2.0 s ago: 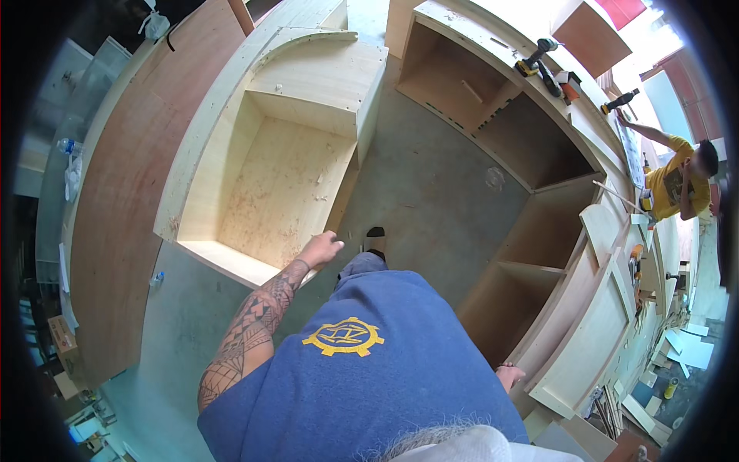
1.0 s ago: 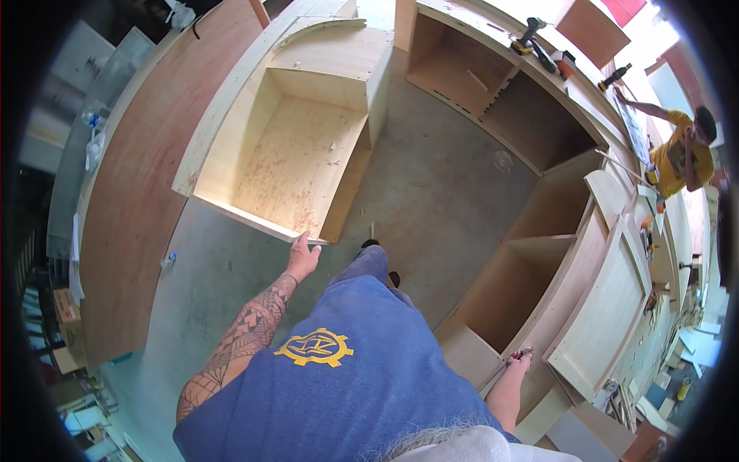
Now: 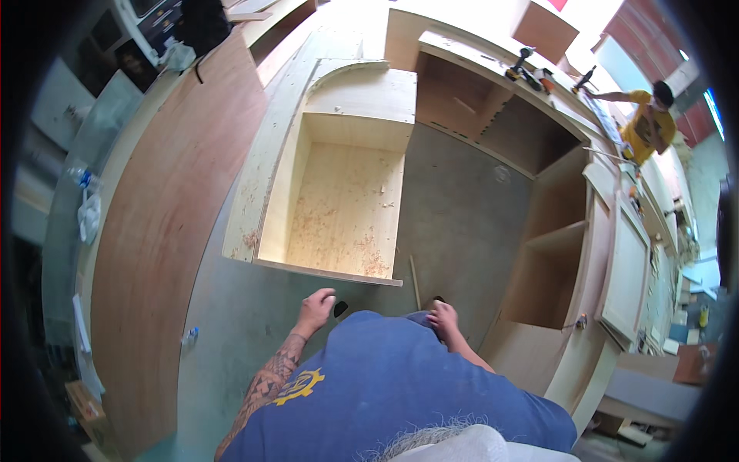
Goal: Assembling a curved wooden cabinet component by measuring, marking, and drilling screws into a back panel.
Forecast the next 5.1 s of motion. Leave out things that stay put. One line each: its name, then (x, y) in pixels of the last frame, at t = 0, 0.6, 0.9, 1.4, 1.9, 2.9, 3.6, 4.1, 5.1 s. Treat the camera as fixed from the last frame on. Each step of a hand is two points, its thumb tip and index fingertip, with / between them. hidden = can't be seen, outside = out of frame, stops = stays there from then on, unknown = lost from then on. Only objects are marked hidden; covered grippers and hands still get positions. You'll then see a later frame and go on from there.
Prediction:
plywood cabinet section with curved top: (335, 173) (320, 160) (323, 153) (299, 129) (303, 103) (314, 89) (310, 80) (295, 58) (285, 55)
left hand: (332, 294)/(332, 287) (234, 260)/(241, 264) (208, 242)/(219, 250) (202, 209)/(217, 208) (208, 171)/(222, 169) (214, 153)/(224, 157) (211, 134)/(220, 140) (205, 99)/(212, 109) (212, 89)/(217, 101)
right hand: (438, 297)/(436, 300) (380, 258)/(375, 265) (382, 255)/(379, 259) (360, 240)/(362, 250) (360, 204)/(363, 209) (363, 191)/(363, 198) (344, 171)/(346, 175) (319, 144)/(321, 151) (295, 116)/(301, 124)

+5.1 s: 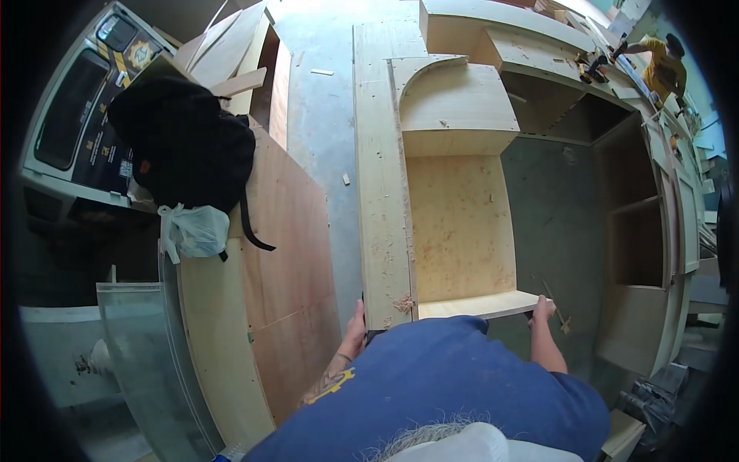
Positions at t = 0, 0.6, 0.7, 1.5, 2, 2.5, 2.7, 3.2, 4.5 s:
plywood cabinet section with curved top: (445, 185) (450, 171) (456, 168) (408, 195) (404, 182) (413, 185) (405, 194) (404, 163) (411, 138)
left hand: (359, 301)/(378, 308) (375, 283)/(371, 292) (384, 283)/(379, 292) (326, 300)/(328, 304) (330, 288)/(332, 290) (330, 282)/(326, 282) (328, 293)/(326, 295) (330, 264)/(325, 265) (344, 228)/(340, 231)
right hand: (540, 293)/(543, 295) (544, 291)/(552, 293) (550, 292)/(559, 293) (503, 317)/(514, 318) (501, 299)/(512, 301) (504, 304)/(516, 304) (505, 309)/(516, 308) (504, 284)/(513, 284) (516, 245)/(524, 247)

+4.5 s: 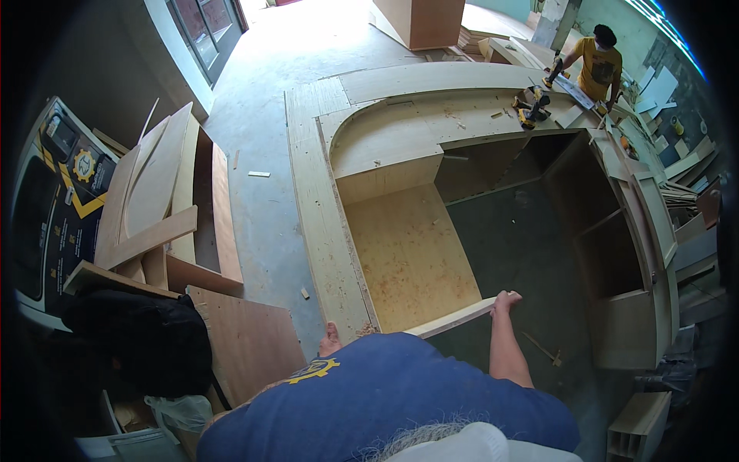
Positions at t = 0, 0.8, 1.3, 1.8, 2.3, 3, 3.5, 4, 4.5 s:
plywood cabinet section with curved top: (383, 217) (378, 219) (392, 215) (401, 236) stops
left hand: (337, 320)/(332, 322) (327, 298)/(336, 301) (322, 286)/(333, 295) (331, 352)/(321, 334) (374, 354)/(364, 353) (471, 339)/(463, 336) (511, 318)/(502, 316) (490, 361)/(484, 361) (549, 314)/(541, 317)
right hand: (503, 290)/(511, 289) (437, 341)/(440, 343) (434, 377)/(432, 379) (457, 388)/(454, 389) (439, 396)/(437, 400) (536, 370)/(533, 371) (534, 362)/(532, 360) (581, 324)/(578, 326) (577, 315)/(575, 318)

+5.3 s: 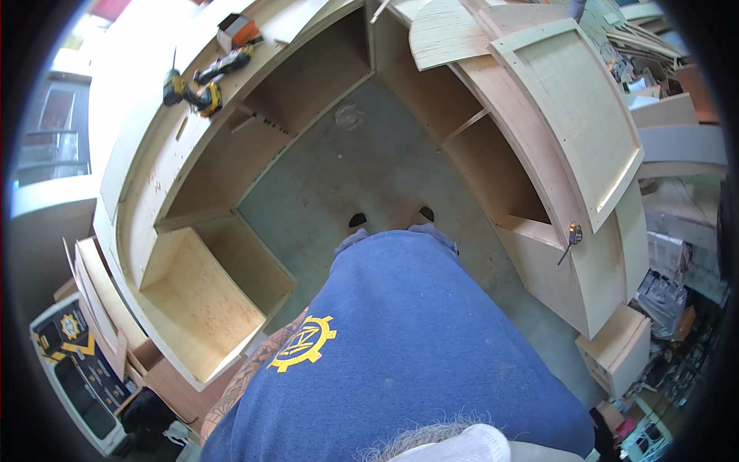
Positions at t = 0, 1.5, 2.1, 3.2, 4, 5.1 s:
tape measure with yellow blade: (574, 234) (565, 225) (497, 222) hidden (421, 218) (470, 229)
left hand: (333, 308)/(333, 300) (361, 244)/(359, 243) (363, 243)/(360, 245) (376, 226)/(375, 227) (352, 233)/(348, 231) (336, 213)/(335, 212)
right hand: (459, 283)/(459, 285) (555, 222)/(570, 229) (496, 214)/(491, 221) (454, 219)/(457, 214) (423, 219)/(431, 216) (452, 223)/(457, 224)

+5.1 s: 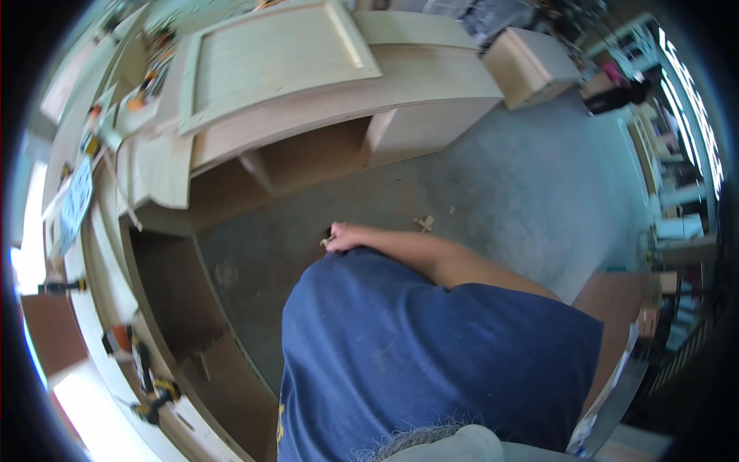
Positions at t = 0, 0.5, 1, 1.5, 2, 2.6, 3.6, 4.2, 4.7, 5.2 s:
tape measure with yellow blade: (329, 240) (329, 240) (331, 250) (316, 253) (275, 288) (326, 324) (340, 260) (313, 280) (266, 315) (255, 345)
yellow carpenter's pencil: (186, 423) (186, 423) (186, 423) (186, 423) (186, 423) (186, 423) (186, 423) (189, 431) (211, 414) (214, 386)
left hand: (292, 338)/(294, 336) (290, 341)/(292, 338) (292, 351)/(295, 347) (280, 338)/(284, 334) (271, 277)/(269, 272) (311, 318)/(319, 320) (226, 416)/(226, 420) (200, 424)/(200, 428) (239, 385)/(237, 384) (250, 355)/(257, 354)
right hand: (330, 245)/(336, 238) (328, 247)/(335, 238) (331, 260)/(331, 244) (323, 260)/(326, 255) (261, 277)/(265, 276) (346, 266)/(349, 261) (322, 253)/(325, 255) (295, 271)/(296, 270) (249, 316)/(250, 311) (250, 347)/(243, 336)

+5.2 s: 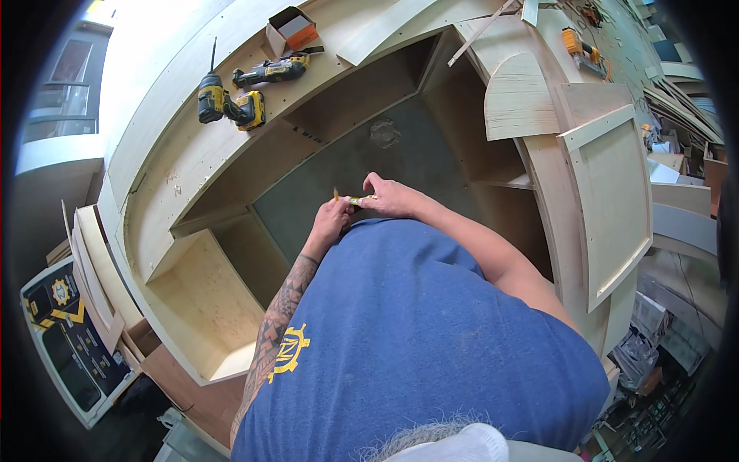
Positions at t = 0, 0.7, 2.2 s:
tape measure with yellow blade: (363, 203) (474, 190) (188, 216)
yellow carpenter's pencil: (336, 194) (260, 323) (257, 396)
left hand: (347, 197)/(351, 204) (270, 298)/(274, 303) (266, 370)/(268, 379)
right hand: (361, 199)/(369, 184) (470, 190)/(468, 187) (195, 224)/(188, 210)

